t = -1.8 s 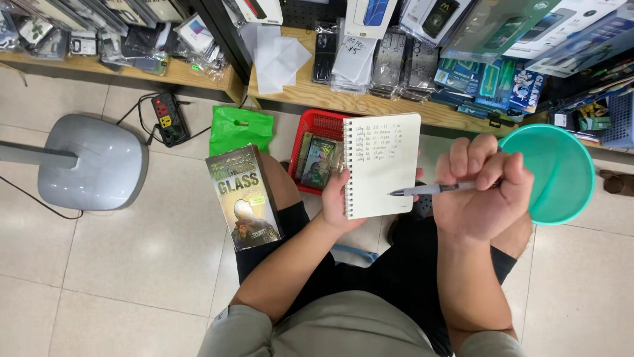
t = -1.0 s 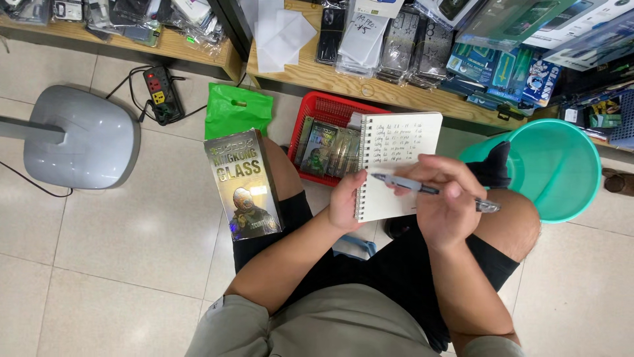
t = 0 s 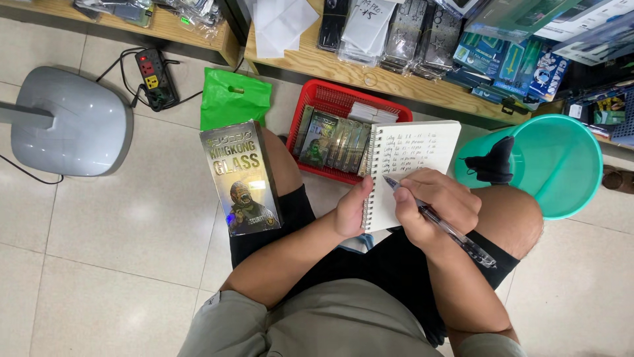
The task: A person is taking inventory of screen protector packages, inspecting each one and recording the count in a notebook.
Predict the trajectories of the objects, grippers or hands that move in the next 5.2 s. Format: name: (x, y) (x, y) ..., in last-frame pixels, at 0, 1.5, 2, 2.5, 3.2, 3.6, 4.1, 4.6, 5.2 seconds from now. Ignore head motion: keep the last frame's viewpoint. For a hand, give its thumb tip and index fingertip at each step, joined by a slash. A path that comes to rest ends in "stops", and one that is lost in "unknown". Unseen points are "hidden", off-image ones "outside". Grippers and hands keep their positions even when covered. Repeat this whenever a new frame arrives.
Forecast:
clear ballpoint pen with grey grip: (440, 222) (442, 223) (443, 226) (447, 228) (448, 222) (454, 222) (450, 221) (450, 222) (461, 222)
right hand: (398, 185)/(401, 190) (401, 183)/(403, 194) (403, 183)/(407, 194) (403, 185)/(408, 197) (404, 184)/(406, 195) (409, 185)/(411, 194) (406, 182)/(409, 192) (409, 181)/(412, 193) (414, 182)/(418, 194)

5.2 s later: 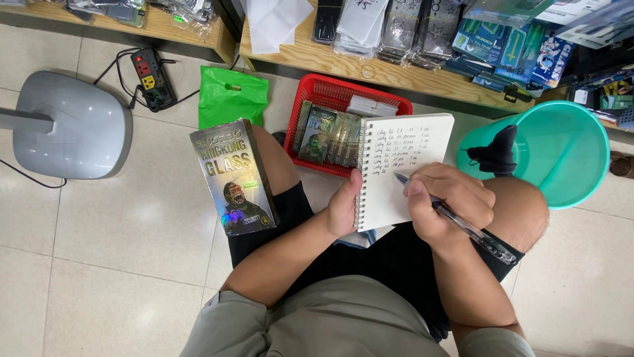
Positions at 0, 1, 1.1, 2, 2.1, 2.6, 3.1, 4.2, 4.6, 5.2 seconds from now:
white spiral notebook: (402, 171) (401, 170) (399, 170) (401, 165) (401, 165) (393, 172) stops
clear ballpoint pen with grey grip: (455, 219) (449, 217) (450, 217) (467, 216) (466, 216) (446, 216) (442, 216) (456, 223) (450, 221) (452, 220)
left hand: (360, 164)/(407, 152) (359, 168)/(403, 151) (358, 167)/(402, 150) (360, 164)/(399, 153) (359, 164)/(398, 153) (352, 167)/(390, 148) (350, 171)/(390, 151) stops
right hand: (407, 179)/(411, 191) (407, 174)/(411, 190) (407, 174)/(413, 189) (420, 176)/(430, 190) (419, 176)/(429, 191) (400, 178)/(405, 187) (401, 177)/(404, 186) (410, 179)/(414, 192) stops

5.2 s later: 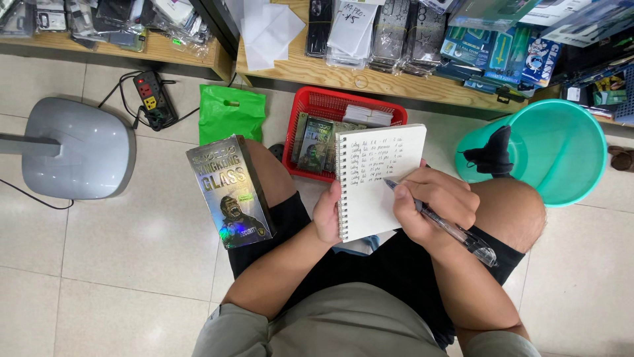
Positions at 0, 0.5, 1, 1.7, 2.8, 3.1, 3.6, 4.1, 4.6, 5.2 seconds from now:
clear ballpoint pen with grey grip: (440, 222) (440, 223) (444, 224) (442, 224) (445, 218) (446, 221) (448, 220) (451, 220) (448, 220) (484, 229)
left hand: (337, 179)/(375, 157) (337, 180)/(375, 158) (338, 182)/(373, 160) (334, 181)/(371, 157) (332, 177)/(367, 153) (332, 178)/(370, 152) (332, 179)/(367, 154) (332, 178)/(368, 155) (332, 178)/(368, 152) (335, 161)/(376, 132)
right hand: (397, 182)/(401, 194) (396, 181)/(401, 194) (399, 181)/(405, 198) (397, 183)/(402, 196) (404, 178)/(409, 192) (404, 178)/(409, 195) (404, 178)/(410, 196) (407, 178)/(413, 196) (408, 177)/(414, 197) (434, 171)/(428, 175)

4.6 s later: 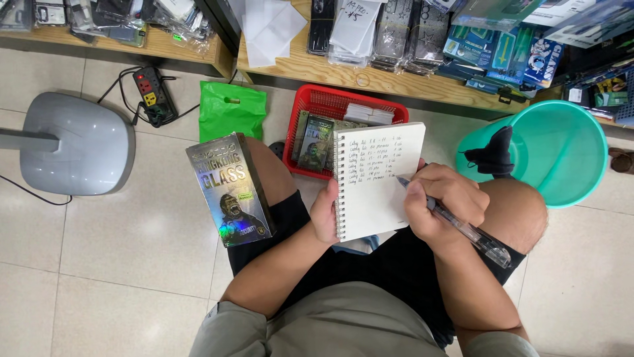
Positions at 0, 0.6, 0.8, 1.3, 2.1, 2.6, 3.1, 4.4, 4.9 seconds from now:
white spiral notebook: (379, 180) (374, 177) (374, 176) (361, 159) (503, 121) (556, 106) (516, 74) (514, 40) (514, 40)
clear ballpoint pen with grey grip: (454, 221) (474, 211) (478, 207) (427, 159) (552, 158) (585, 162) (547, 92) (507, 49) (507, 49)
KingKong Glass screen protector pack: (230, 189) (230, 189) (230, 189) (230, 189) (230, 189) (234, 180) (270, 131) (266, 38) (268, 39)
left hand: (334, 176)/(370, 151) (338, 160)/(379, 131) (333, 157)/(369, 129) (322, 158)/(349, 119) (351, 219)/(356, 199) (278, 217)/(233, 189) (305, 179)/(266, 148) (282, 68)/(258, 37) (287, 79)/(274, 62)
right hand: (411, 177)/(417, 196) (437, 171)/(431, 175) (461, 165)/(447, 145) (390, 141)/(380, 137) (521, 130)/(522, 120) (563, 128)/(569, 117) (529, 80)/(535, 79) (491, 142)/(480, 142) (477, 152)/(465, 149)

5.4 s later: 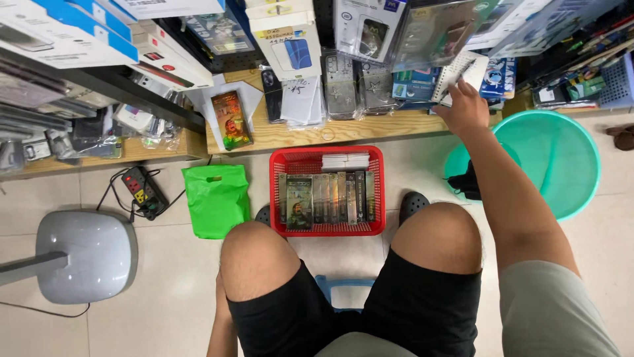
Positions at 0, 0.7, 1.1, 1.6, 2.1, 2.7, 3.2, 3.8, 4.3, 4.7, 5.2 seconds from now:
KingKong Glass screen protector pack: (299, 202) (299, 202) (299, 202) (295, 200) (292, 182) (342, 228) (329, 217) (324, 221) (315, 279) (302, 299) (275, 320)
dark grey cleaning cloth: (466, 184) (466, 184) (466, 184) (466, 184) (466, 184) (466, 184) (466, 184) (485, 160) (404, 190) (370, 194) (357, 257)
left hand: (233, 262)/(236, 246) (209, 282)/(218, 263) (240, 285)/(223, 261) (222, 291)/(207, 277) (223, 283)/(210, 269) (351, 242)/(335, 170) (298, 185)/(318, 164) (291, 185)/(319, 163) (298, 266)/(356, 222) (309, 315)/(352, 235) (346, 344)/(348, 303)
right hand: (436, 108)/(450, 84) (450, 93)/(451, 91) (379, 127)/(386, 117) (272, 217)/(297, 189) (291, 208)/(301, 167) (352, 263)/(374, 181) (502, 174)/(507, 150) (497, 165)/(491, 153) (449, 177)/(415, 163) (387, 195)/(386, 182) (354, 276)/(344, 209)

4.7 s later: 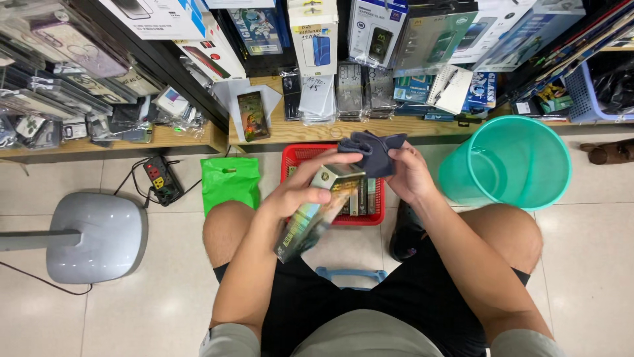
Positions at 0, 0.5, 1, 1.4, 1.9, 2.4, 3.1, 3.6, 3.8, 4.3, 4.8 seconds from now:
KingKong Glass screen protector pack: (317, 210) (322, 217) (317, 227) (322, 188) (338, 206) (328, 195) (336, 176) (336, 173) (354, 195) (310, 162) (354, 189)
dark grey cleaning cloth: (372, 154) (362, 196) (365, 203) (378, 164) (346, 175) (326, 218) (394, 142) (336, 184) (349, 159) (365, 198) (377, 163)
left hand: (326, 199)/(360, 155) (355, 209)/(356, 201) (349, 207)/(347, 200) (299, 149)/(320, 122) (313, 171)/(336, 153) (287, 151)/(319, 126) (296, 145)/(319, 123) (304, 152)/(324, 133) (341, 172)/(346, 148) (281, 146)/(277, 117) (336, 177)/(327, 160)
right hand: (386, 154)/(386, 144) (358, 206)/(352, 156) (347, 209)/(350, 193) (383, 159)/(384, 153) (337, 205)/(324, 185) (324, 255)/(302, 234) (407, 145)/(397, 131) (338, 208)/(323, 179) (357, 166)/(344, 135) (380, 191)/(367, 182) (382, 162)/(372, 138)

